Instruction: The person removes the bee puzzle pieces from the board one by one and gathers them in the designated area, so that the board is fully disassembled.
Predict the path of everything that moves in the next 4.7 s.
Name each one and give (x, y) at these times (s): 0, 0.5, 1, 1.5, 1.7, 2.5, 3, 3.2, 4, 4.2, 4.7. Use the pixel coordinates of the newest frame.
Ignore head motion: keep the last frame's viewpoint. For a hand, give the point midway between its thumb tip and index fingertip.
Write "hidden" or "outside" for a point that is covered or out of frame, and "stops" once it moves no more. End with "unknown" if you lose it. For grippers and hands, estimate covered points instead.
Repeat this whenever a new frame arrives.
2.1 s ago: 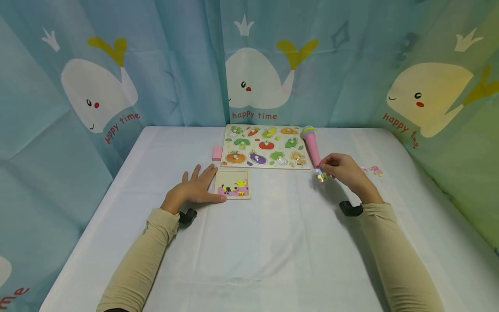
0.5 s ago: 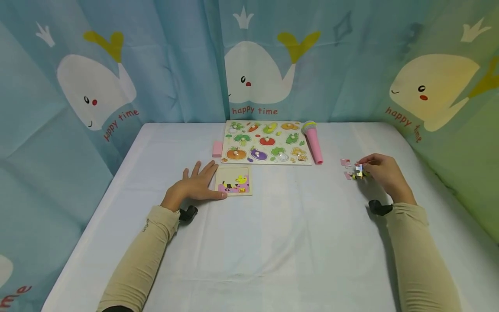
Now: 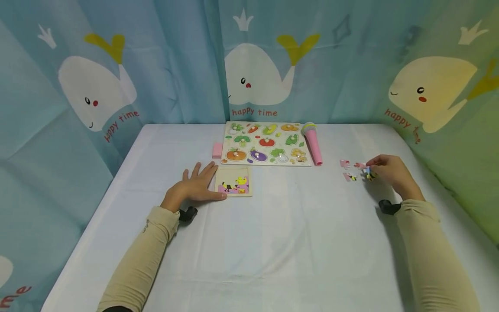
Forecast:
right hand: (379, 166) (377, 170) (377, 165) (363, 156) (353, 152) (318, 150) (299, 153) (295, 153) (272, 160) (265, 164) (251, 175)

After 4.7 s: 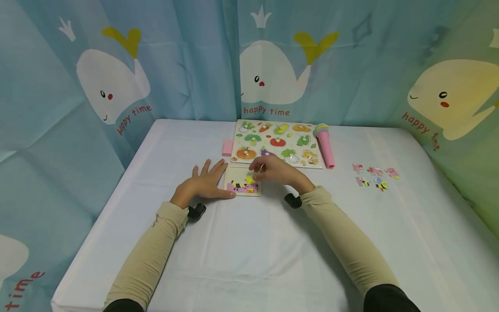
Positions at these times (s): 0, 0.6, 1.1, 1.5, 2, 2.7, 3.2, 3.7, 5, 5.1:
yellow bee-face puzzle piece: (250, 180) (251, 180) (250, 179) (251, 179) (250, 179) (250, 179) (258, 174) (274, 173) (315, 168) (320, 168)
right hand: (261, 175) (260, 182) (261, 177) (261, 175) (261, 174) (260, 174) (269, 170) (284, 168) (326, 163) (330, 164)

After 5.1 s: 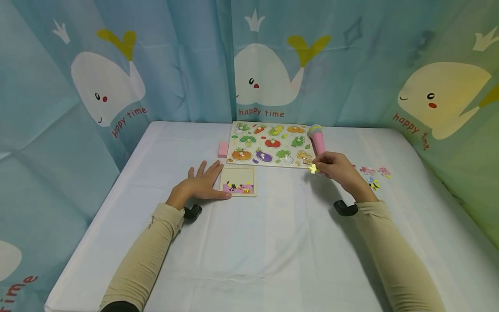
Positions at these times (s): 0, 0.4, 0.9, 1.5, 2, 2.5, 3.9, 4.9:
yellow bee-face puzzle piece: (313, 168) (330, 171) (357, 168) (382, 178) (385, 181) (388, 184) stops
right hand: (323, 163) (341, 165) (369, 164) (399, 173) unknown

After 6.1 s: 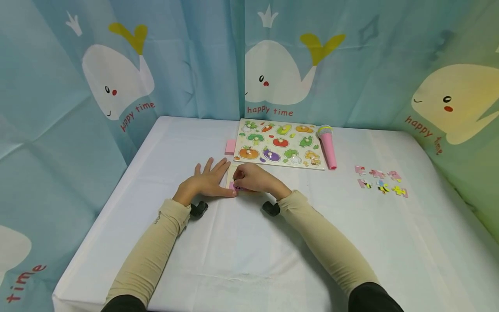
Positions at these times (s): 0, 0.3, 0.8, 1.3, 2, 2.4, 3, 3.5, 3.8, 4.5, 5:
pink corner puzzle piece: (233, 185) (233, 185) (233, 185) (233, 182) (251, 177) (265, 175) (283, 173) (299, 172) (309, 173) (334, 176) (353, 179)
right hand: (244, 182) (244, 182) (244, 180) (245, 176) (262, 170) (276, 167) (293, 165) (309, 164) (319, 165) (345, 168) (363, 171)

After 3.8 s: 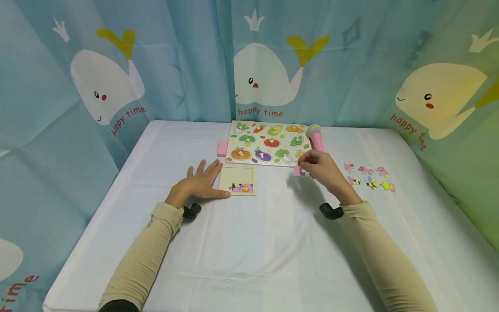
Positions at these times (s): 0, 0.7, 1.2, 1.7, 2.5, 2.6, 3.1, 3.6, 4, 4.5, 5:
pink corner puzzle piece: (299, 171) (323, 173) (341, 176) (354, 184) (359, 191) stops
right hand: (309, 163) (334, 165) (352, 168) (365, 177) (370, 182) (369, 179) (339, 171) (312, 174) (290, 177) (266, 179) (252, 181)

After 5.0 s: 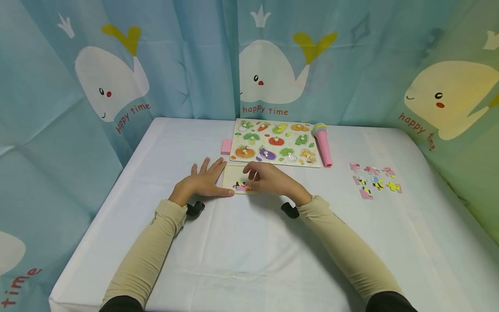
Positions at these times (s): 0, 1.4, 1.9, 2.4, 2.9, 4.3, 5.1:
pink puzzle piece with black stripes: (240, 185) (238, 185) (242, 183) (254, 180) (261, 180) (270, 182) (285, 177)
right hand: (256, 180) (253, 182) (256, 180) (268, 175) (275, 176) (283, 178) (299, 173)

